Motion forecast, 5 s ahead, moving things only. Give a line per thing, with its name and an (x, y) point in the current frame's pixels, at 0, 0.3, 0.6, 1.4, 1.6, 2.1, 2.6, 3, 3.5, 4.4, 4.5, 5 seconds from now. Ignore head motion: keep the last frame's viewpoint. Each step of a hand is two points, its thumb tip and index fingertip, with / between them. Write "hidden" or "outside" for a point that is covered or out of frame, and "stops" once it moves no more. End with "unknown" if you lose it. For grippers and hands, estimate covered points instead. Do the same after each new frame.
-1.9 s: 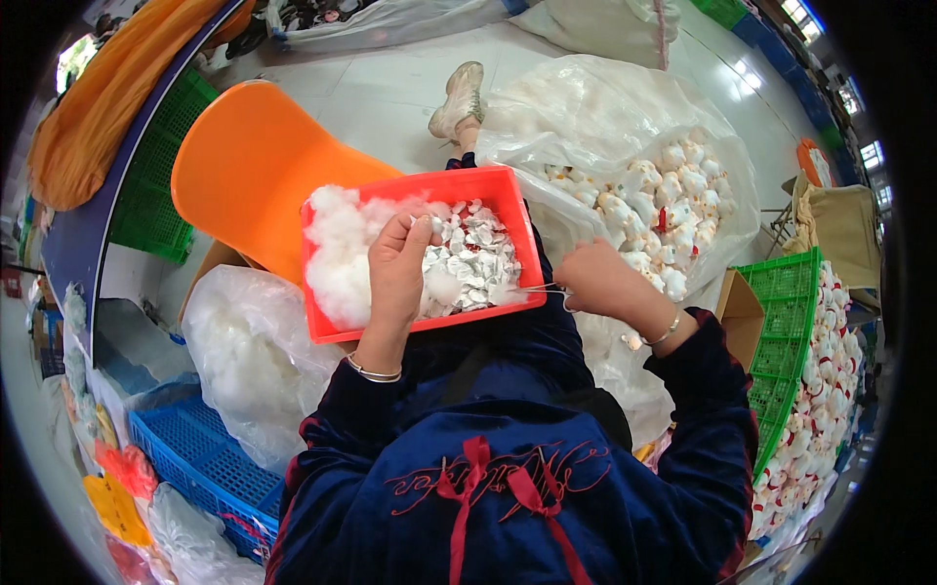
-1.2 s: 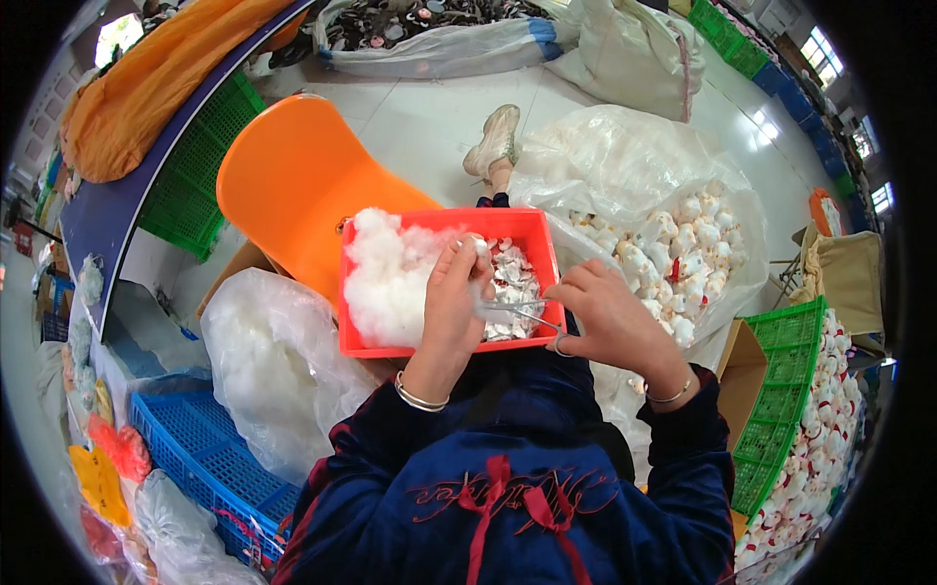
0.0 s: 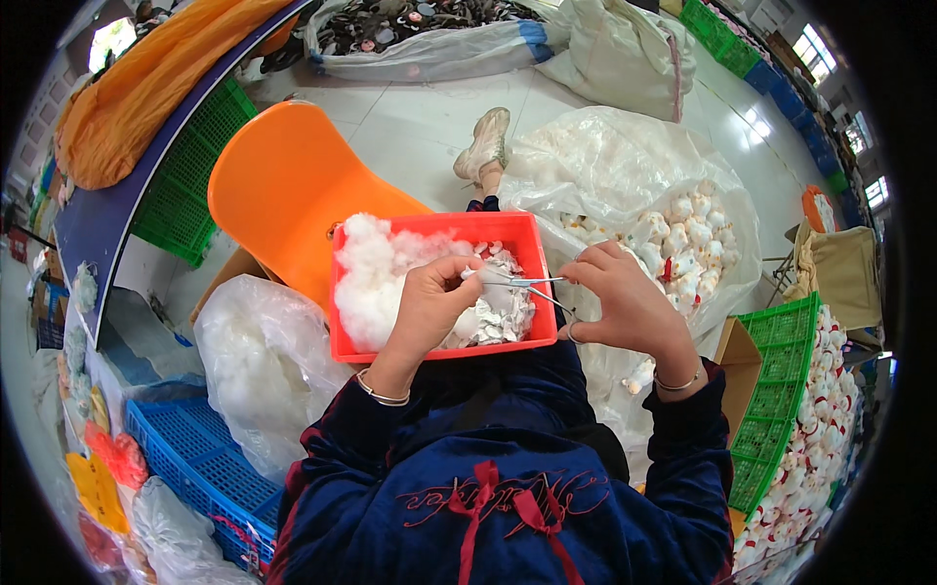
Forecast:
metal forceps: (524, 284) (533, 287) (543, 274) (532, 286) (534, 287) (529, 278) (526, 281) (520, 289) stops
small white fabric toy piece: (468, 273) (473, 265) (444, 255) (444, 261) (455, 261) (448, 262) (468, 272) (461, 269) (432, 265) (456, 275) (458, 276) (464, 275)
tuft of white stuffing: (485, 276) (490, 282) (471, 275) (476, 272) (482, 274) (468, 267) (478, 274) (477, 272) (463, 262) (472, 284) stops
left hand: (479, 277)/(485, 269) (480, 275)/(487, 267) (460, 260)/(467, 259) (454, 263)/(463, 259) (463, 266)/(474, 263) (462, 275)/(470, 271) (465, 275)/(474, 267) (454, 274)/(463, 268) (444, 268)/(451, 260) (461, 277)/(469, 271) stops
right hand: (575, 321)/(563, 281) (575, 316)/(560, 292) (575, 322)/(568, 273) (577, 322)/(560, 295) (573, 322)/(558, 294) (569, 321)/(557, 276) (568, 314)/(559, 291) (568, 321)/(557, 295) (557, 340)/(550, 287) (559, 332)/(553, 277) stops

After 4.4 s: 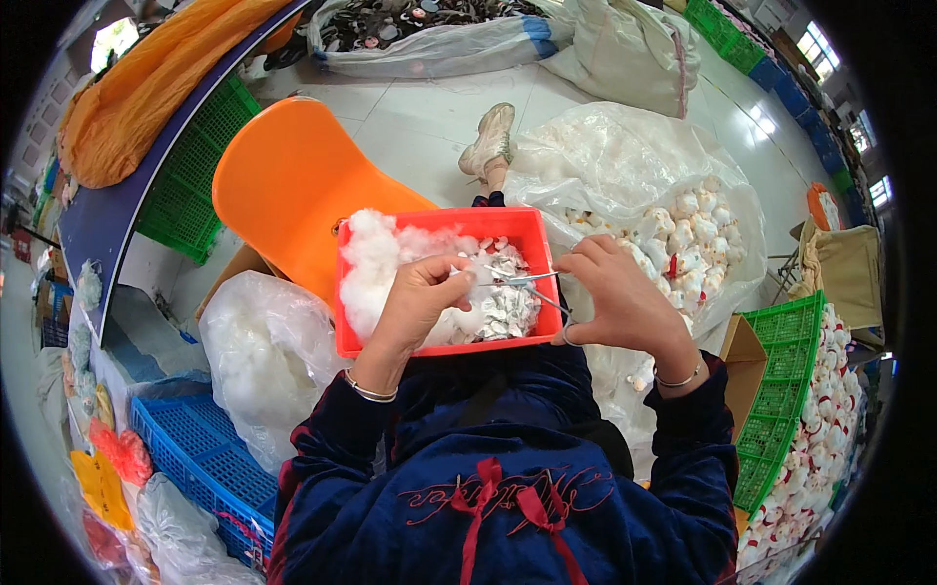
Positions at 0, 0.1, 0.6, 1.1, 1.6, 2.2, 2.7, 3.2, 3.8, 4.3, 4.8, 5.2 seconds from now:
metal forceps: (521, 282) (518, 285) (522, 286) (522, 284) (507, 242) (521, 274) (520, 283) (505, 273) (514, 290) (489, 263) (508, 261) (503, 253)
small white fabric toy piece: (461, 271) (463, 272) (469, 271) (462, 264) (499, 267) (473, 254) (473, 266) (453, 256) (488, 247) (468, 216) (470, 223) (467, 225)
tuft of white stuffing: (477, 279) (479, 283) (481, 277) (476, 267) (481, 260) (487, 252) (484, 266) (467, 254) (496, 249) (476, 221) stops
left hand: (467, 273)/(474, 267) (470, 275)/(477, 268) (467, 271)/(477, 264) (463, 265)/(473, 257) (485, 268)/(485, 254) (466, 256)/(474, 245) (468, 261)/(477, 255) (459, 259)/(471, 251) (480, 247)/(489, 236) (462, 230)/(455, 207) (469, 234)/(474, 222) (464, 241)/(465, 223)
right hand: (564, 327)/(558, 272) (563, 327)/(556, 279) (564, 323)/(555, 285) (560, 322)/(552, 292) (490, 291)/(501, 310) (559, 319)/(557, 277) (560, 326)/(553, 288) (546, 322)/(540, 276) (526, 330)/(534, 329) (483, 313)/(498, 301) (516, 311)/(527, 282) (527, 313)/(540, 265)

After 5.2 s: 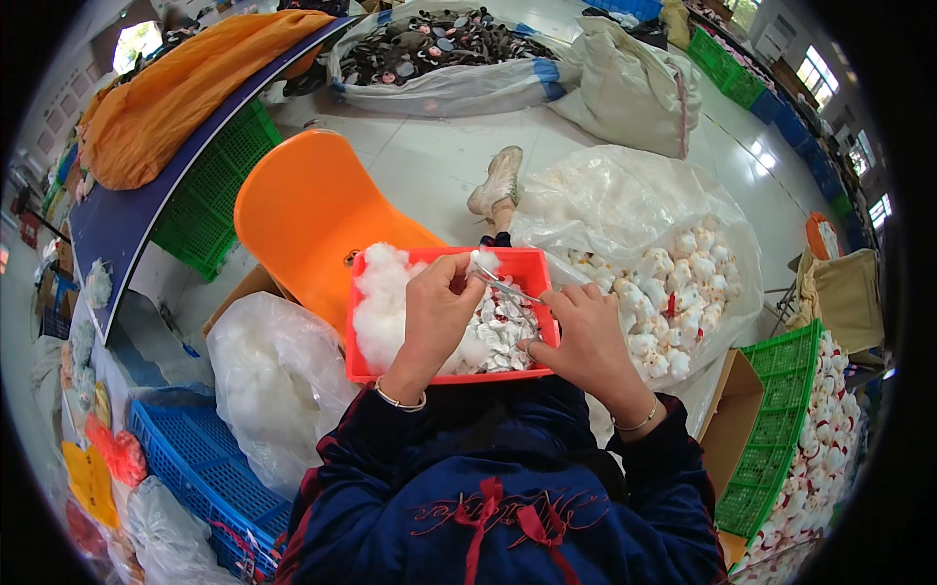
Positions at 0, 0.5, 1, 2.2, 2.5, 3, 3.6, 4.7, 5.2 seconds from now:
metal forceps: (509, 290) (504, 298) (507, 301) (523, 304) (521, 303) (520, 310) (518, 305) (524, 308) (515, 326)
small white fabric toy piece: (477, 262) (476, 260) (470, 261) (487, 283) (481, 287) (485, 292) (475, 290) (477, 292) (476, 310)
tuft of white stuffing: (488, 262) (486, 259) (481, 259) (492, 286) (488, 290) hidden hidden hidden hidden
left hand: (474, 277)/(475, 260) (481, 275)/(479, 260) (473, 268)/(482, 260) (477, 278)/(482, 270) (472, 281)/(479, 280) (479, 291)/(486, 289) (466, 282)/(473, 283) (471, 297)/(483, 283) (475, 307)/(478, 308)
right hand: (530, 346)/(543, 302) (517, 350)/(535, 339) (525, 352)/(539, 325) (552, 341)/(552, 311) (563, 342)/(562, 301) (559, 348)/(559, 323) (554, 349)/(554, 311) (564, 351)/(563, 320) (548, 362)/(556, 339)

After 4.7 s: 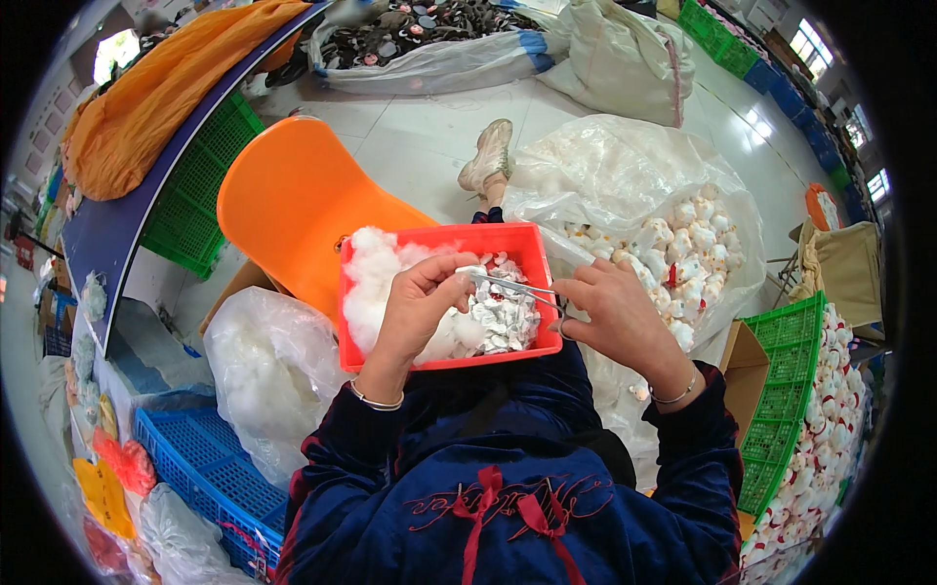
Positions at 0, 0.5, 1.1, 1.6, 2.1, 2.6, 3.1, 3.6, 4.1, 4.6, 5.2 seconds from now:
metal forceps: (518, 287) (511, 305) (680, 350) (553, 232) (529, 249) (523, 255) (519, 284) (517, 280) (519, 277) (520, 282) (571, 298)
small white fabric toy piece: (468, 272) (469, 290) (663, 384) (519, 276) (506, 290) (506, 285) (483, 257) (487, 253) (487, 249) (488, 254) hidden
left hand: (462, 277)/(475, 262) (468, 287)/(471, 288) (379, 310)/(390, 301) (509, 273)/(518, 266) (505, 299)/(508, 282) (499, 286)/(505, 278) (487, 262)/(488, 248) (491, 260)/(493, 244) (491, 257)/(491, 242) (491, 260)/(489, 245) (466, 267)/(468, 250)
right hand: (563, 330)/(560, 297) (547, 341)/(554, 317) (657, 385)/(663, 378) (536, 279)/(533, 261) (517, 293)/(516, 279) (514, 294)/(517, 279) (545, 327)/(548, 295) (539, 325)/(545, 297) (537, 325)/(546, 296) (537, 329)/(545, 303) (561, 317)/(565, 299)

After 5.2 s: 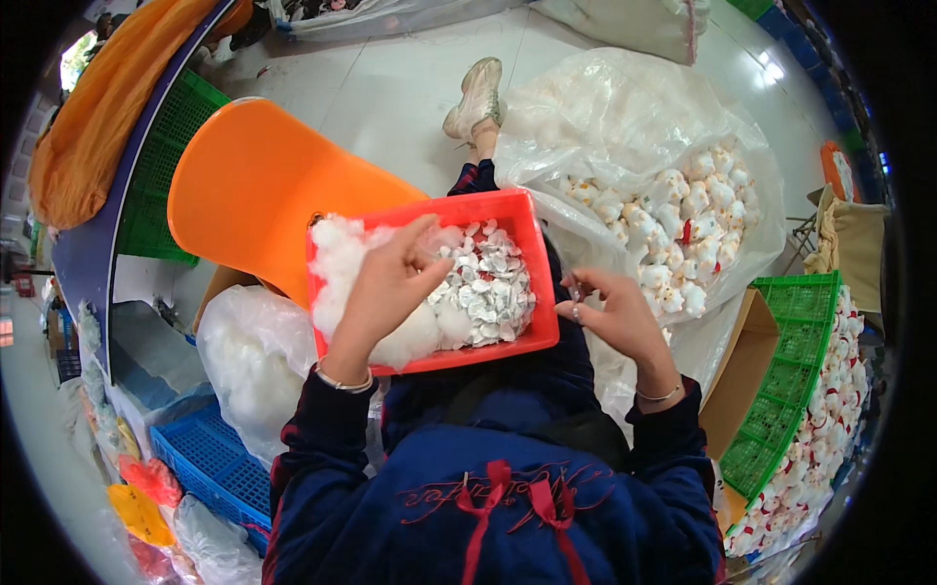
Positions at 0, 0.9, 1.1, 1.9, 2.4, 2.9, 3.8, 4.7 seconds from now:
metal forceps: (571, 288) (518, 279) (492, 274) (509, 282) (501, 292) (508, 302) (505, 303) (520, 321)
small white fabric toy piece: hidden hidden hidden (455, 269) (462, 286) (464, 285) (456, 276) (482, 307)
left hand: (444, 265)/(445, 242) (386, 539)/(413, 528) (384, 535)/(430, 547) (453, 275)/(454, 268) (461, 282)/(468, 283) (460, 283)/(463, 283) (457, 277)/(458, 266) (476, 295)/(480, 300)
right hand: (559, 312)/(565, 287) (545, 287)/(542, 268) (528, 277)/(529, 268) (552, 329)/(546, 297) (544, 328)/(538, 284) (549, 338)/(544, 309) (528, 352)/(531, 328) (556, 363)/(559, 339)

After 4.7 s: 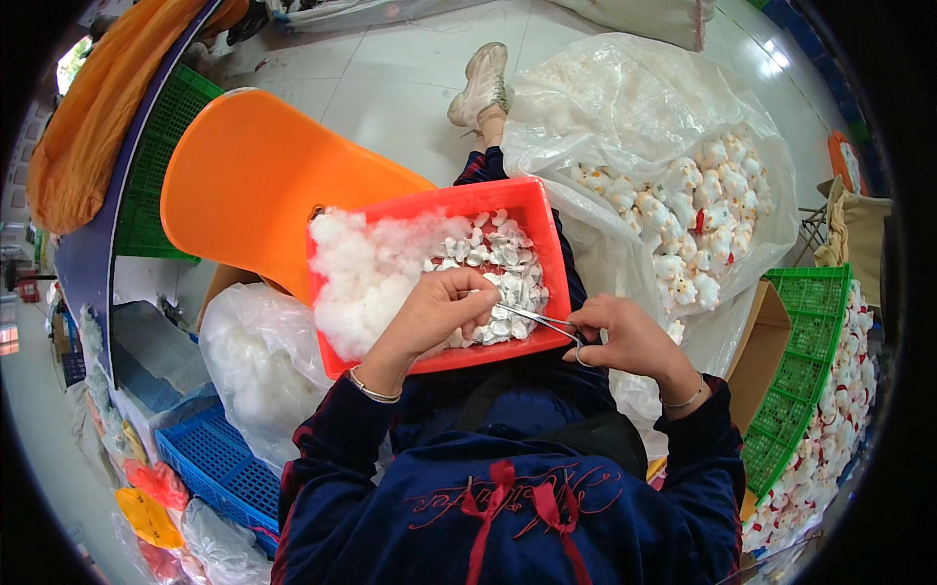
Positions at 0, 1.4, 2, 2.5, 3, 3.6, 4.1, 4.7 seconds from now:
metal forceps: (534, 317) (527, 308) (527, 305) (531, 315) (525, 313) (533, 323) (537, 336) (536, 348)
small white fabric toy piece: (495, 303) (475, 278) (481, 282) (488, 297) (485, 283) (501, 305) (492, 315) (491, 331)
left hand: (489, 291)/(492, 295) (475, 278)/(476, 281) (479, 287)/(483, 289) (482, 291)/(488, 298) (479, 280)/(483, 278) (493, 295)/(501, 289) (489, 318)/(490, 316) (479, 324)/(472, 321)
right hand: (572, 362)/(575, 336) (570, 353)/(569, 325) (566, 348)/(564, 320) (561, 357)/(561, 329) (544, 369)/(550, 332) (548, 367)/(551, 341) (570, 383)/(567, 362) (577, 392)/(581, 374)

